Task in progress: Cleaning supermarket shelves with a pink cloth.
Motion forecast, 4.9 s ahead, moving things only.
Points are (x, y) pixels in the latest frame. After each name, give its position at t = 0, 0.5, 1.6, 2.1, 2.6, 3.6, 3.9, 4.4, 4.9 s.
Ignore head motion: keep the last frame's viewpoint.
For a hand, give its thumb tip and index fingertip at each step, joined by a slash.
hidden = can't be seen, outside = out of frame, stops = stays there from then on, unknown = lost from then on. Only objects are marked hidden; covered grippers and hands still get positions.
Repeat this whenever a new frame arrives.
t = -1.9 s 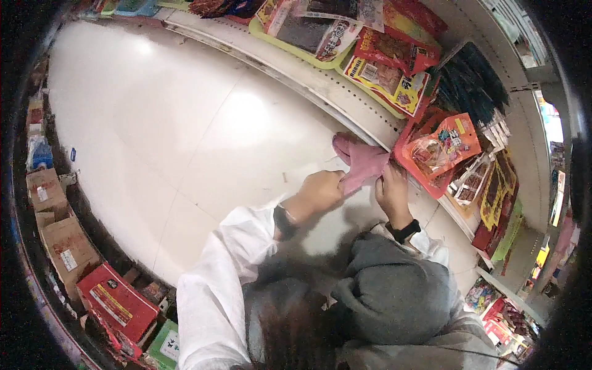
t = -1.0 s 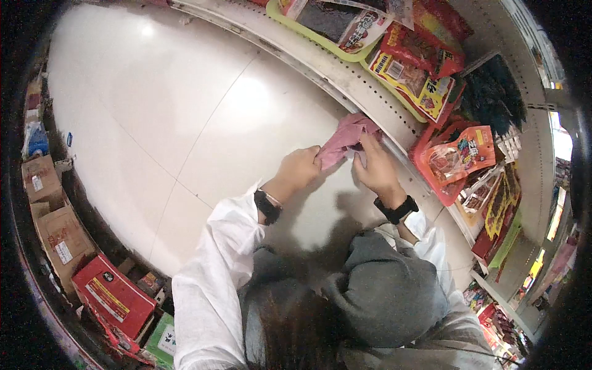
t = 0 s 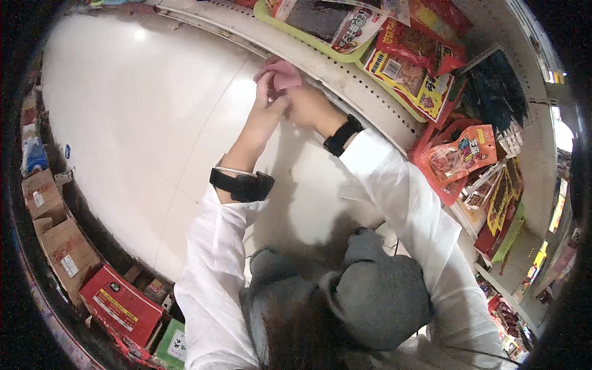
pink cloth: (281, 76) (337, 118) (287, 76) (280, 72) (285, 76) (276, 56) (275, 41) (302, 91) (307, 91)
left hand: (286, 94)/(280, 73) (345, 140)/(339, 111) (283, 67)/(283, 59) (283, 82)/(278, 79) (273, 84)/(272, 79) (282, 59)/(279, 62) (280, 49)/(271, 35) (285, 54)/(280, 29) (278, 45)/(274, 21)
right hand: (285, 105)/(280, 85) (340, 155)/(339, 128) (299, 93)/(295, 59) (296, 74)/(291, 61) (296, 72)/(290, 59) (292, 63)/(285, 49) (289, 57)/(282, 40) (287, 62)/(278, 36) (272, 66)/(270, 28)

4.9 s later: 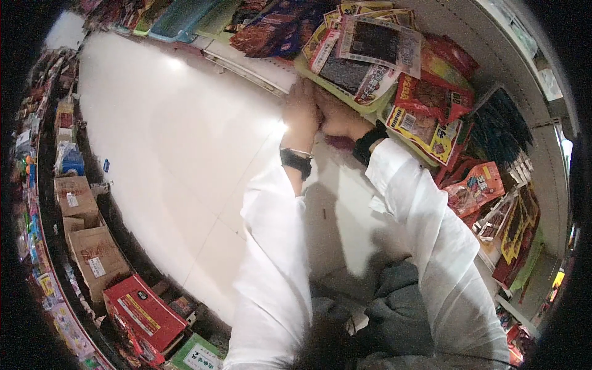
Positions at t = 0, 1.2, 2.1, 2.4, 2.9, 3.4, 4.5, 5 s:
pink cloth: (337, 141) (318, 97) (321, 97) (313, 96) (322, 98) (315, 100) (325, 97) (321, 97)
left hand: (311, 99)/(306, 76) (314, 113)/(313, 92) (337, 122)/(339, 95) (330, 118)/(335, 95) (331, 117)/(329, 96) (327, 110)/(321, 95) (316, 114)/(307, 87) (314, 114)/(307, 87)
right hand: (307, 119)/(304, 84) (314, 122)/(310, 97) (329, 131)/(330, 91) (321, 125)/(320, 95) (328, 117)/(327, 94) (330, 115)/(326, 95) (322, 108)/(322, 91) (320, 110)/(318, 93)

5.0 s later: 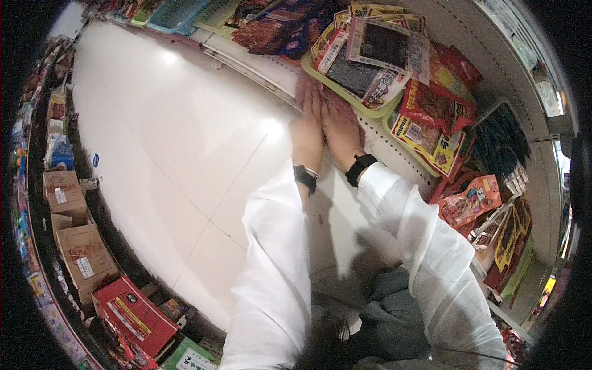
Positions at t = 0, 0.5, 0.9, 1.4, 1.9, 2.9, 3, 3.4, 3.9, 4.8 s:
pink cloth: (326, 99) (324, 100) (324, 100) (321, 94) (316, 91) (310, 87) (312, 87) (318, 98) (352, 118) (330, 105)
left hand: (317, 116)/(312, 88) (316, 115)/(311, 87) (313, 109)/(309, 81) (312, 113)/(307, 84) (311, 105)/(305, 84) (305, 112)/(301, 84) (306, 114)/(302, 87) (323, 128)/(316, 98) (356, 141)/(350, 119) (319, 127)/(320, 116)
right hand: (324, 113)/(323, 96) (324, 109)/(323, 92) (323, 111)/(322, 90) (323, 109)/(321, 91) (320, 113)/(319, 100) (313, 107)/(314, 93) (315, 109)/(315, 94) (335, 120)/(331, 102) (366, 148)/(364, 128) (321, 141)/(320, 130)

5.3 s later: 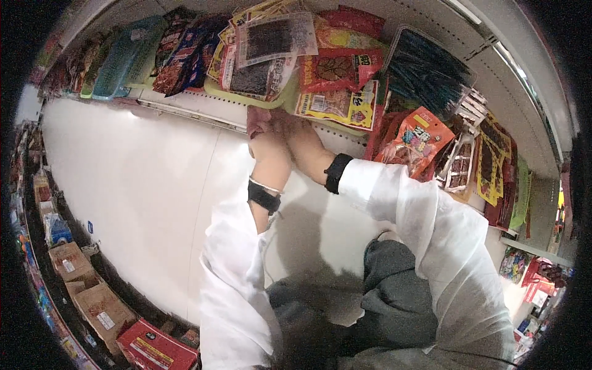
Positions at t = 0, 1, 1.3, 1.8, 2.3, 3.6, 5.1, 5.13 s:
pink cloth: (266, 121) (316, 129) (311, 128) (265, 114) (267, 119) (268, 117) (308, 170) (300, 178)
left hand: (282, 129)/(279, 115) (309, 156)/(307, 145) (303, 153)/(303, 138) (267, 136)/(268, 125) (271, 126)/(261, 105) (267, 128)/(261, 106) (294, 193)/(294, 182) (291, 196)/(292, 185)
right hand: (288, 132)/(283, 121) (310, 161)/(307, 142) (308, 163)/(308, 146) (274, 137)/(272, 117) (284, 138)/(272, 116) (279, 144)/(269, 109) (317, 188)/(307, 170) (312, 187)/(302, 172)

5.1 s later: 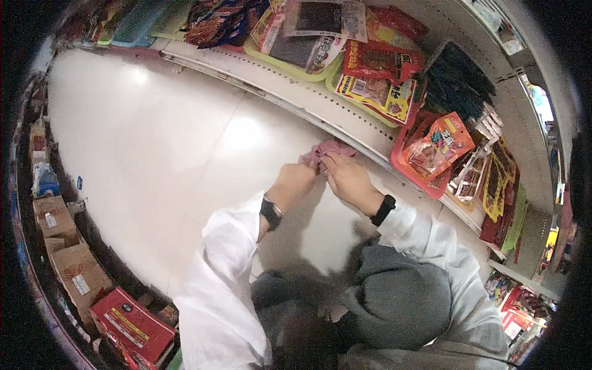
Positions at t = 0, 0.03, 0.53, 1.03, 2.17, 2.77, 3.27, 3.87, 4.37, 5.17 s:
pink cloth: (327, 154) (317, 161) (276, 195) (283, 194) (282, 192) (286, 193) (331, 171) (393, 195) (395, 195) (366, 215)
left hand: (307, 175)/(309, 164) (304, 177)/(306, 166) (254, 209)/(246, 205) (255, 206)/(254, 208) (259, 199)/(251, 190) (260, 186)/(256, 194) (335, 212)/(331, 209) (386, 197)/(381, 193) (393, 193)/(389, 189) (369, 238)/(367, 235)
right hand: (334, 172)/(327, 153) (329, 171)/(322, 154) (297, 105)/(299, 82) (304, 99)/(300, 82) (312, 101)/(310, 99) (305, 133)/(301, 116) (325, 188)/(326, 151) (402, 210)/(404, 190) (395, 220)/(394, 201) (481, 112)/(475, 115)

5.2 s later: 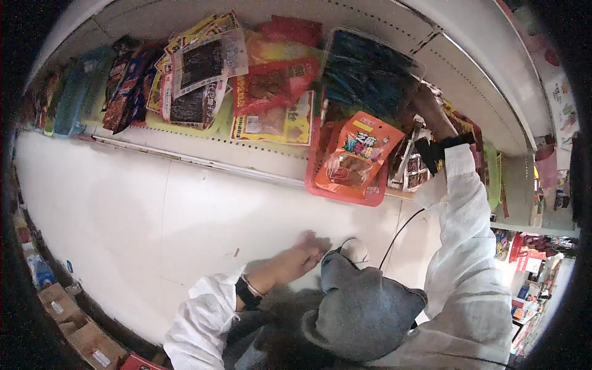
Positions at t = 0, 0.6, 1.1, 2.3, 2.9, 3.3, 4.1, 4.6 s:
pink cloth: (308, 240) (299, 241) (307, 239) (271, 215) (277, 209) (266, 188) (337, 202) (288, 190)
left hand: (317, 262)/(317, 259) (320, 265)/(317, 264) (324, 263)/(322, 262) (259, 237)/(247, 221) (247, 206)/(240, 207) (255, 184)/(259, 179) (324, 217)/(321, 198) (279, 201)/(275, 192)
right hand: (411, 85)/(405, 90) (403, 88)/(398, 87) (404, 93)/(397, 93) (294, 208)/(284, 206) (317, 216)/(307, 209) (288, 205)/(279, 187) (361, 218)/(358, 203) (299, 215)/(291, 198)

